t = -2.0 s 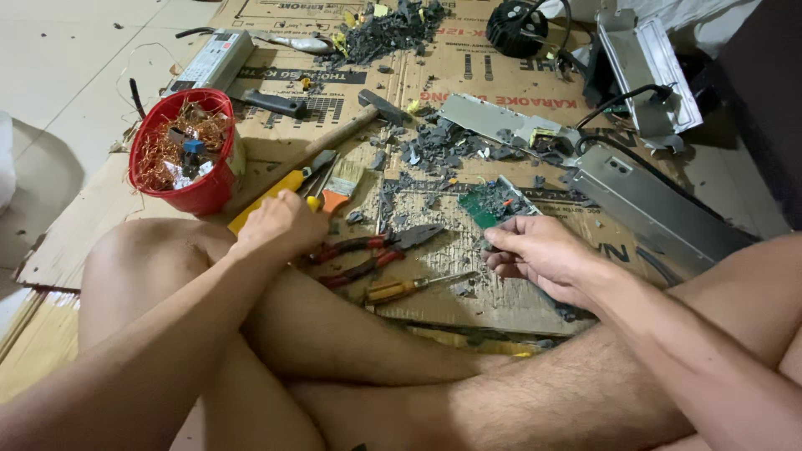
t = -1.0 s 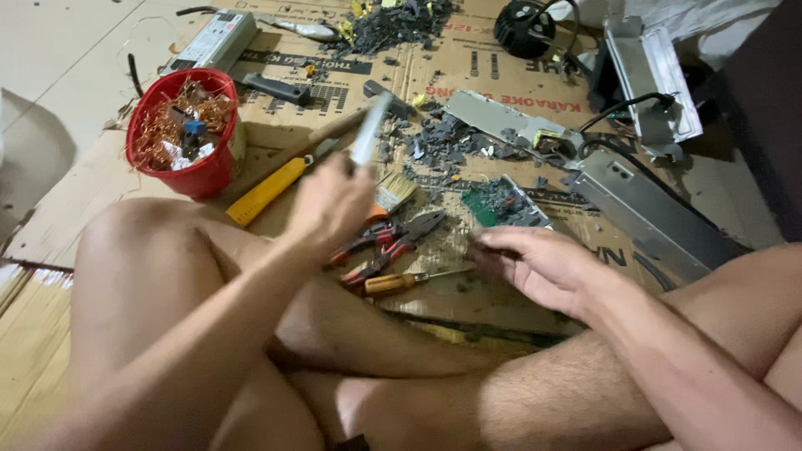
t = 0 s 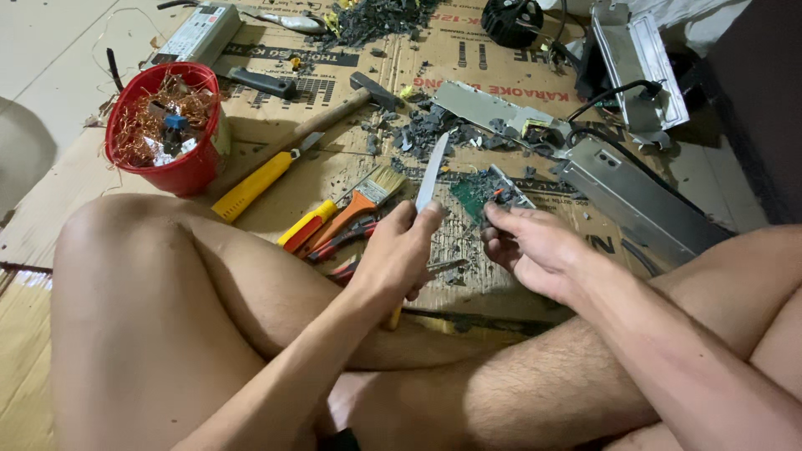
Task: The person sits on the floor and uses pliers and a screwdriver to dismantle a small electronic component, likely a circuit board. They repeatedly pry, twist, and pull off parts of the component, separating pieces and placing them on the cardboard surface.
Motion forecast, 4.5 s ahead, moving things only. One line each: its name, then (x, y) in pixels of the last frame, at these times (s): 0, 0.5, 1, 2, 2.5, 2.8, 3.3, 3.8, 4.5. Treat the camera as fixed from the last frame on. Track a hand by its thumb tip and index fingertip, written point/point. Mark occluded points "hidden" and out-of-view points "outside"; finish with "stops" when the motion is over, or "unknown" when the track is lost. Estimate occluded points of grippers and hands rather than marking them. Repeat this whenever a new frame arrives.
yellow-handled knife with pointed blade: (416, 225) (462, 238) (459, 237) (461, 231) (456, 227) (459, 225) (457, 230) (461, 229) (454, 223)
small gray-coated electronic component: (490, 214) (486, 224) (481, 225) (477, 223) (470, 219) (475, 216) stops
left hand: (433, 204)/(435, 227) (469, 237)/(468, 218) (466, 233)/(471, 218) (467, 231)/(468, 209) (458, 227)/(464, 215) (461, 226)/(473, 217) (458, 224)/(462, 210) (463, 225)/(465, 205) (458, 218)/(461, 207)
right hand: (490, 209)/(485, 215) (483, 228)/(475, 222) (487, 224)/(474, 219) (461, 212)/(471, 200) (463, 216)/(460, 204) (468, 208)/(462, 208) (472, 212)/(467, 204) (474, 215)/(472, 203) (480, 214)/(480, 197)

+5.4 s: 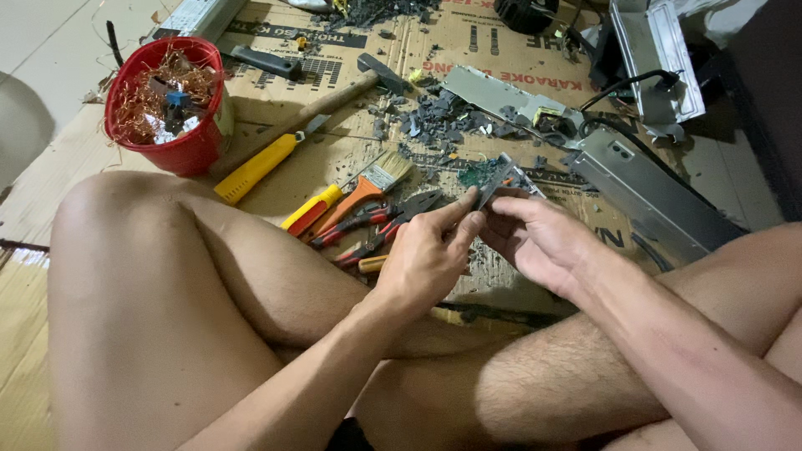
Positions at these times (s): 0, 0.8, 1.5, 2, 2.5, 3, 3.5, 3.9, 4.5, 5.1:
yellow-handled knife with pointed blade: (471, 219) (471, 220) (477, 222) (470, 220) (467, 219) (452, 231) (451, 236) (450, 227) (450, 229) (462, 228)
left hand: (482, 215)/(480, 190) (480, 224)/(478, 188) (483, 226)/(479, 190) (481, 221)/(478, 192) (479, 218)/(475, 190) (464, 201)/(471, 188) (472, 208)/(467, 191) (459, 198)/(465, 190) (466, 200)/(473, 193) (476, 216)/(470, 192)

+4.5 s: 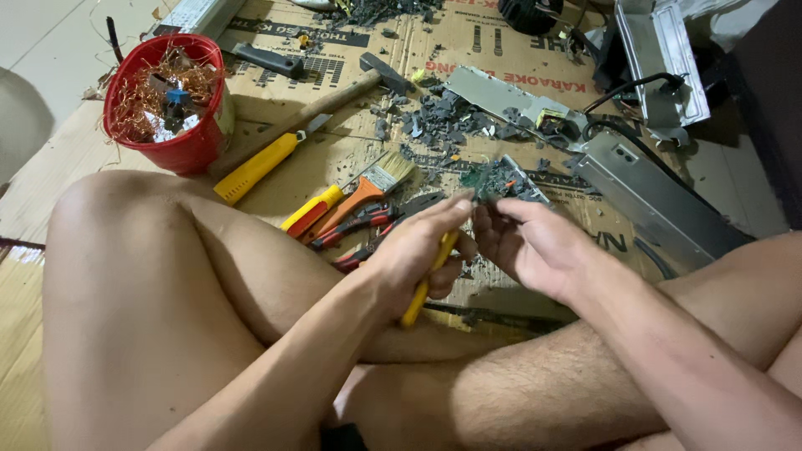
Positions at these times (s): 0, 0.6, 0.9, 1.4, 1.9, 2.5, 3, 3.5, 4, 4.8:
yellow-handled knife with pointed blade: (451, 233) (463, 232) (459, 232) (463, 228) (445, 222) (465, 230) (461, 230) (467, 228) (463, 229) (436, 222)
left hand: (468, 204)/(475, 197) (478, 221)/(472, 195) (475, 217)/(472, 192) (474, 217)/(472, 193) (459, 202)/(455, 185) (475, 224)/(474, 194) (475, 222)/(470, 196) (480, 222)/(476, 194) (477, 222)/(471, 197) (447, 199)/(445, 189)

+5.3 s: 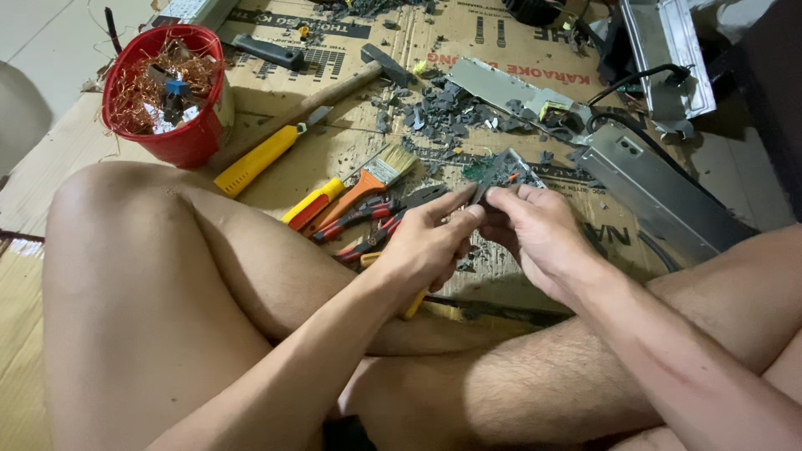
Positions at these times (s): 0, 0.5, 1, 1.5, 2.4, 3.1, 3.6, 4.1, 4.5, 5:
yellow-handled knife with pointed blade: (461, 220) (464, 221) (465, 216) (454, 215) (426, 224) (327, 165) (164, 114) (284, 152) (305, 145) (305, 145)
green circuit board in metal housing: (513, 178) (513, 178) (513, 178) (513, 178) (513, 178) (513, 178) (513, 178) (519, 214) (513, 223) (504, 227)
screwdriver with amber handle: (372, 259) (372, 259) (372, 259) (372, 259) (372, 259) (372, 259) (372, 259) (372, 259) (426, 252) hidden
left hand: (476, 210)/(472, 189) (476, 210)/(475, 188) (474, 206)/(470, 188) (470, 200)/(463, 182) (463, 202)/(455, 208) (351, 138)/(344, 152) (197, 95)/(180, 112) (322, 171)/(311, 132) (417, 256)/(408, 255) (438, 234)/(441, 237)
right hand: (485, 196)/(483, 196) (491, 196)/(487, 194) (478, 196)/(477, 195) (492, 189)/(493, 190) (478, 205)/(478, 208) (467, 209)/(462, 214) (509, 190)/(514, 190) (511, 260)/(541, 217) (501, 258)/(532, 215) (491, 258)/(512, 208)

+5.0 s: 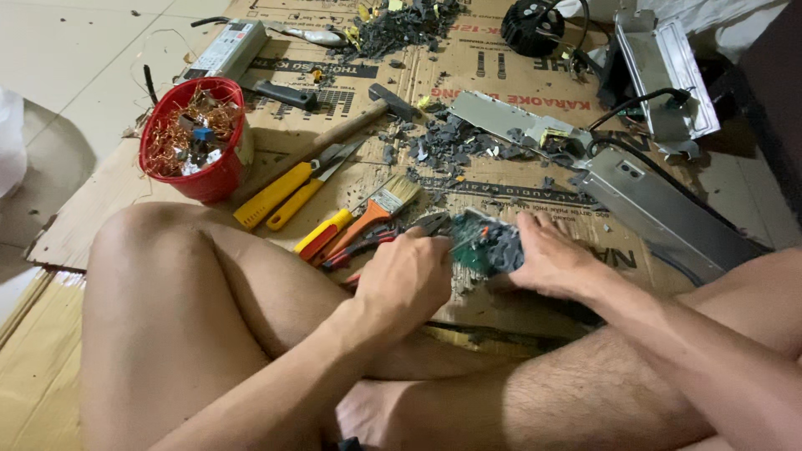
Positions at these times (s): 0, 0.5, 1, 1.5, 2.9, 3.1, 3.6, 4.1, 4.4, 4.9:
left hand: (440, 262)/(444, 264) (452, 268)/(466, 270) (456, 265)/(470, 278) (475, 262)/(468, 269) (440, 260)/(445, 268) (444, 256)/(449, 264) (441, 260)/(447, 268) (440, 272)/(445, 274) (447, 265)/(445, 268) (435, 254)/(437, 261)
right hand: (498, 283)/(518, 234) (500, 288)/(523, 249) (483, 288)/(520, 245) (527, 266)/(521, 239) (535, 271)/(519, 246) (546, 269)/(514, 246) (539, 272)/(509, 231) (512, 271)/(520, 239) (494, 277)/(518, 242) (536, 269)/(517, 245)

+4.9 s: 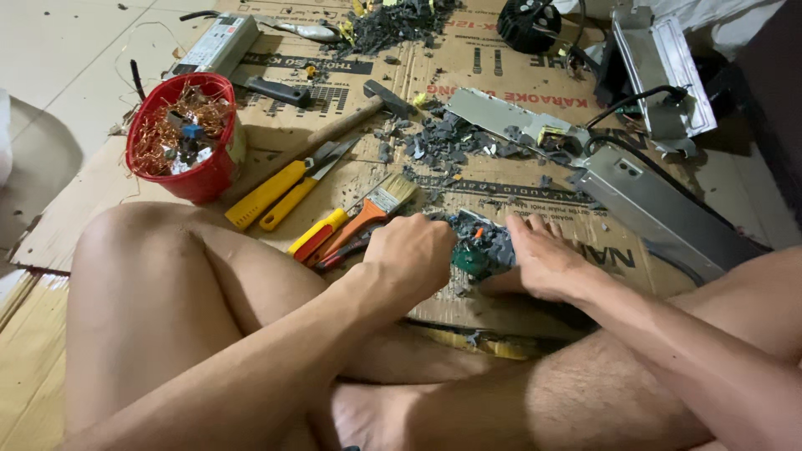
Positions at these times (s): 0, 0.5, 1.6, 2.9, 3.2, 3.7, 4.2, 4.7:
screwdriver with amber handle: hidden hidden hidden (438, 274) (439, 274) (427, 278) (414, 282) (414, 282)
left hand: (430, 255)/(432, 263) (448, 275)/(447, 277) (459, 251)/(466, 257) (457, 274)/(463, 272) (451, 276)/(455, 274) (436, 288)/(439, 275) (368, 233)/(358, 219) (399, 267)/(379, 240)
right hand: (531, 269)/(512, 245) (515, 272)/(511, 247) (522, 256)/(513, 239) (458, 225)/(506, 221) (470, 234)/(504, 226) (478, 235)/(504, 229) (479, 235)/(503, 229) (487, 247)/(504, 234)

